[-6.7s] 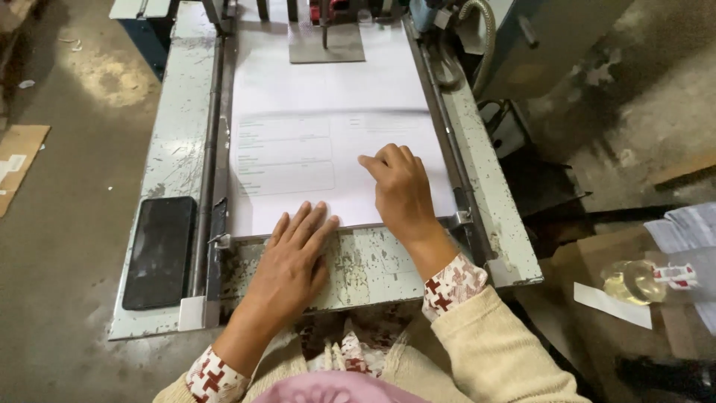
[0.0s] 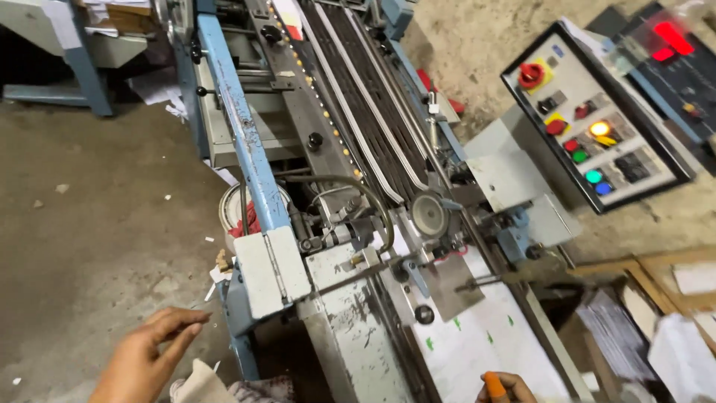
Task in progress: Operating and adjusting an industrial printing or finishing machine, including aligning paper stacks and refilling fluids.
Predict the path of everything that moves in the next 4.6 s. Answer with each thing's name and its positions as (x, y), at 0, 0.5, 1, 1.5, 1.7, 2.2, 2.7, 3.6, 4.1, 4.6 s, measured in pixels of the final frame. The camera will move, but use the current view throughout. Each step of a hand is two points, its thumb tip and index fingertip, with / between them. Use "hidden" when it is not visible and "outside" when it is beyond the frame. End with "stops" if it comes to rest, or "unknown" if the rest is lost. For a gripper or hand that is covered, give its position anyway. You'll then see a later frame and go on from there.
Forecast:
left hand: (199, 330)/(210, 321) (334, 256)/(347, 243) (357, 243)/(378, 230) (373, 246)/(376, 241) (372, 247)/(380, 246) (385, 250)/(390, 237) (381, 250)/(391, 238) (384, 248)/(392, 237) stops

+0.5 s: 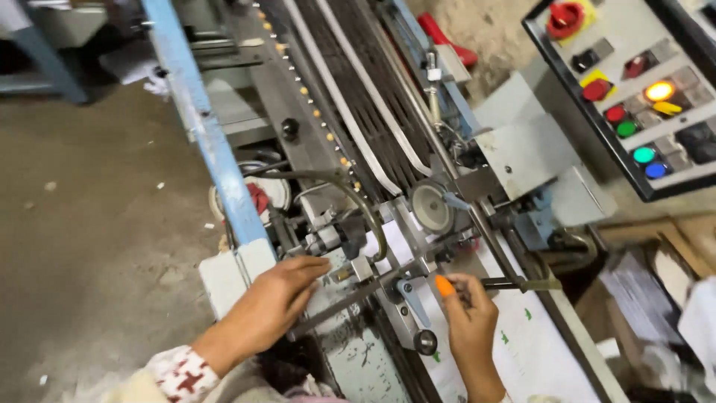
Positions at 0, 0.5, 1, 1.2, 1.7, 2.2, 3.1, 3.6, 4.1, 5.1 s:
left hand: (312, 286)/(329, 266) (346, 255)/(370, 237) (366, 254)/(370, 246) (365, 255)/(375, 251) (380, 259)/(386, 241) (376, 259)/(388, 242) (378, 257)/(389, 241) (379, 255)/(390, 240) (380, 254)/(394, 237) (380, 250)/(392, 234)
right hand: (444, 286)/(445, 279) (435, 264)/(436, 260) (425, 270)/(434, 262) (421, 274)/(433, 262) (416, 260)/(430, 263) (416, 263)/(431, 257) (415, 277)/(437, 251) (422, 286)/(431, 269) (427, 283)/(433, 266) (428, 281)/(433, 266)

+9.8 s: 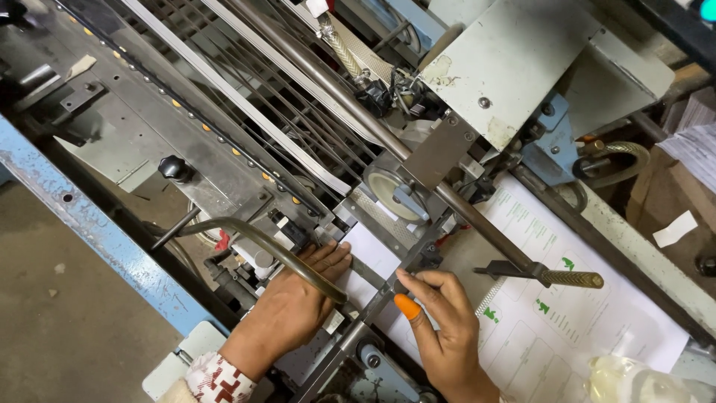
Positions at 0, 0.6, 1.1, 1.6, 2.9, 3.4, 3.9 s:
right hand: (408, 301)/(403, 273) (402, 299)/(399, 271) (398, 299)/(397, 272) (398, 297)/(397, 271) (408, 305)/(413, 285) stops

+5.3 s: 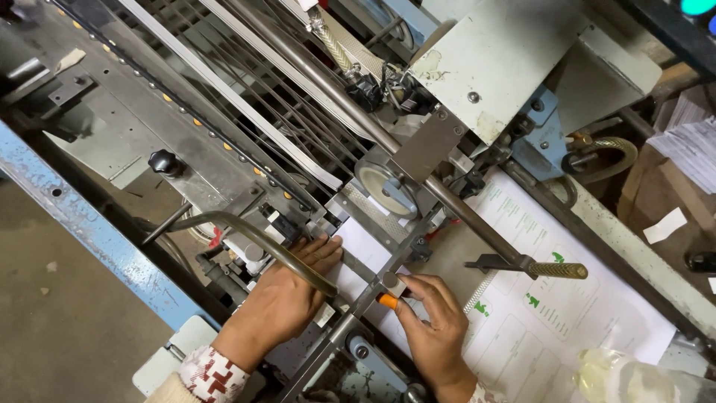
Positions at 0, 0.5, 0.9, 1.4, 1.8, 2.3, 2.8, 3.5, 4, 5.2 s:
right hand: (397, 297)/(402, 278) (403, 293)/(390, 263) (387, 285)/(388, 273) (380, 290)/(380, 266) (388, 285)/(385, 269) (382, 291)/(382, 267) (382, 283)/(379, 271) (380, 289)/(380, 265) (381, 286)/(384, 267) (387, 294)/(397, 319)

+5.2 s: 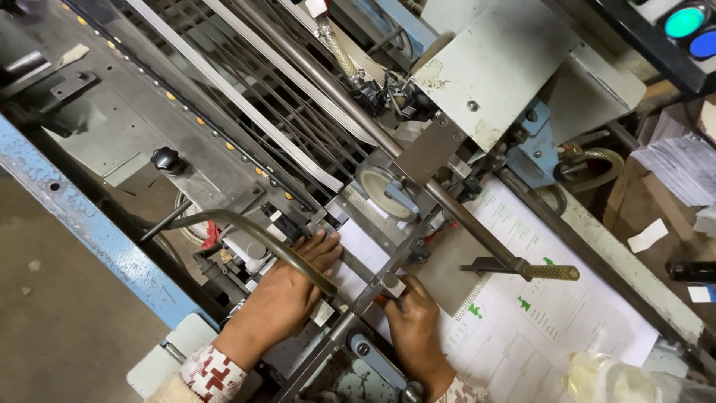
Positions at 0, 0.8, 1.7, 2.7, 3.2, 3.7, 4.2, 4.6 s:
left hand: (332, 278)/(338, 251) (335, 279)/(337, 258) (331, 278)/(337, 255) (326, 283)/(353, 260) stops
right hand: (385, 296)/(395, 320) (384, 296)/(380, 295) (381, 298)/(392, 316) (391, 297)/(388, 300) (389, 297)/(387, 302) (388, 297)/(384, 293) (389, 298)/(386, 294) (388, 299)/(387, 311)

